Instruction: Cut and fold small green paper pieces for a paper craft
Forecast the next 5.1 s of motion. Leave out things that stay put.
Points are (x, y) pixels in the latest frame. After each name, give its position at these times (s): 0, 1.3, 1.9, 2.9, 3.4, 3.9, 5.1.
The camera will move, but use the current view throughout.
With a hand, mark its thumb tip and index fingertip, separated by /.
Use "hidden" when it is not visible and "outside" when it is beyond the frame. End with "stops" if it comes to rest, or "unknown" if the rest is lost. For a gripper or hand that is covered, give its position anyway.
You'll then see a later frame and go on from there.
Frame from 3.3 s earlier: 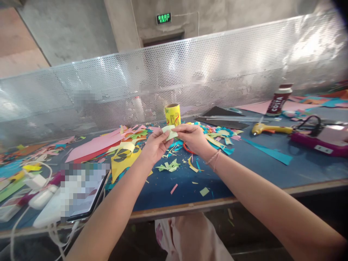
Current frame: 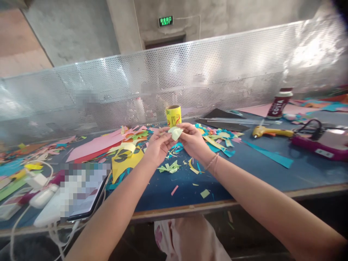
right hand: (177, 132)/(178, 126) (175, 135)/(178, 131) (175, 137)/(178, 132) (173, 136)/(176, 133) (175, 135)/(177, 132) (175, 136)/(177, 133) (173, 135)/(173, 133)

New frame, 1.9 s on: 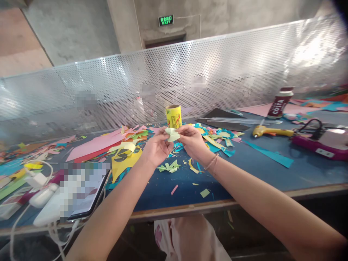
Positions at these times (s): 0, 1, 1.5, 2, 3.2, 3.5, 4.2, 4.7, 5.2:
left hand: (170, 136)/(166, 128) (170, 134)/(166, 128) (173, 132)/(167, 128) (171, 129)/(170, 130) (170, 133)/(167, 131) (171, 134)/(165, 128) (171, 135)/(169, 131) (169, 134)/(169, 133) (170, 134)/(170, 135)

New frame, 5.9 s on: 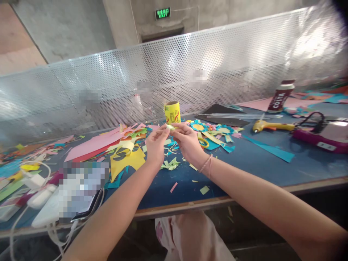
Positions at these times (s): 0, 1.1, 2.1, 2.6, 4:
right hand: (170, 131)/(172, 125) (169, 133)/(170, 132) (170, 130)/(169, 135) (170, 129)/(169, 135) (171, 135)/(168, 132)

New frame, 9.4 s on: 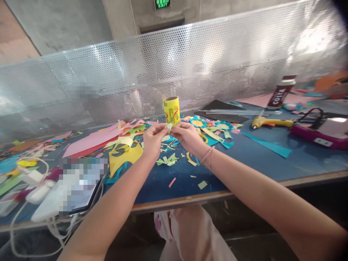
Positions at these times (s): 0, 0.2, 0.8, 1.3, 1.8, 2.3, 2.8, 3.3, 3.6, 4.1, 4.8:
right hand: (169, 128)/(175, 131) (170, 128)/(175, 131) (170, 129)/(175, 131) (167, 131)/(172, 132) (169, 128)/(169, 132) (169, 127)/(171, 130) (168, 130)/(170, 131) (171, 129)/(171, 127) (169, 128)/(167, 125) stops

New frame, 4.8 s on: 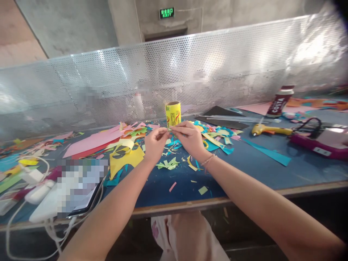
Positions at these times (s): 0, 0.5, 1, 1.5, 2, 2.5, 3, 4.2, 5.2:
right hand: (174, 131)/(168, 128) (173, 133)/(168, 130) (174, 132)/(171, 131) (174, 133)/(172, 129) (174, 132)/(174, 131) (174, 129)/(176, 130) (173, 131)/(175, 127) (172, 134)/(170, 127) (173, 136)/(174, 130)

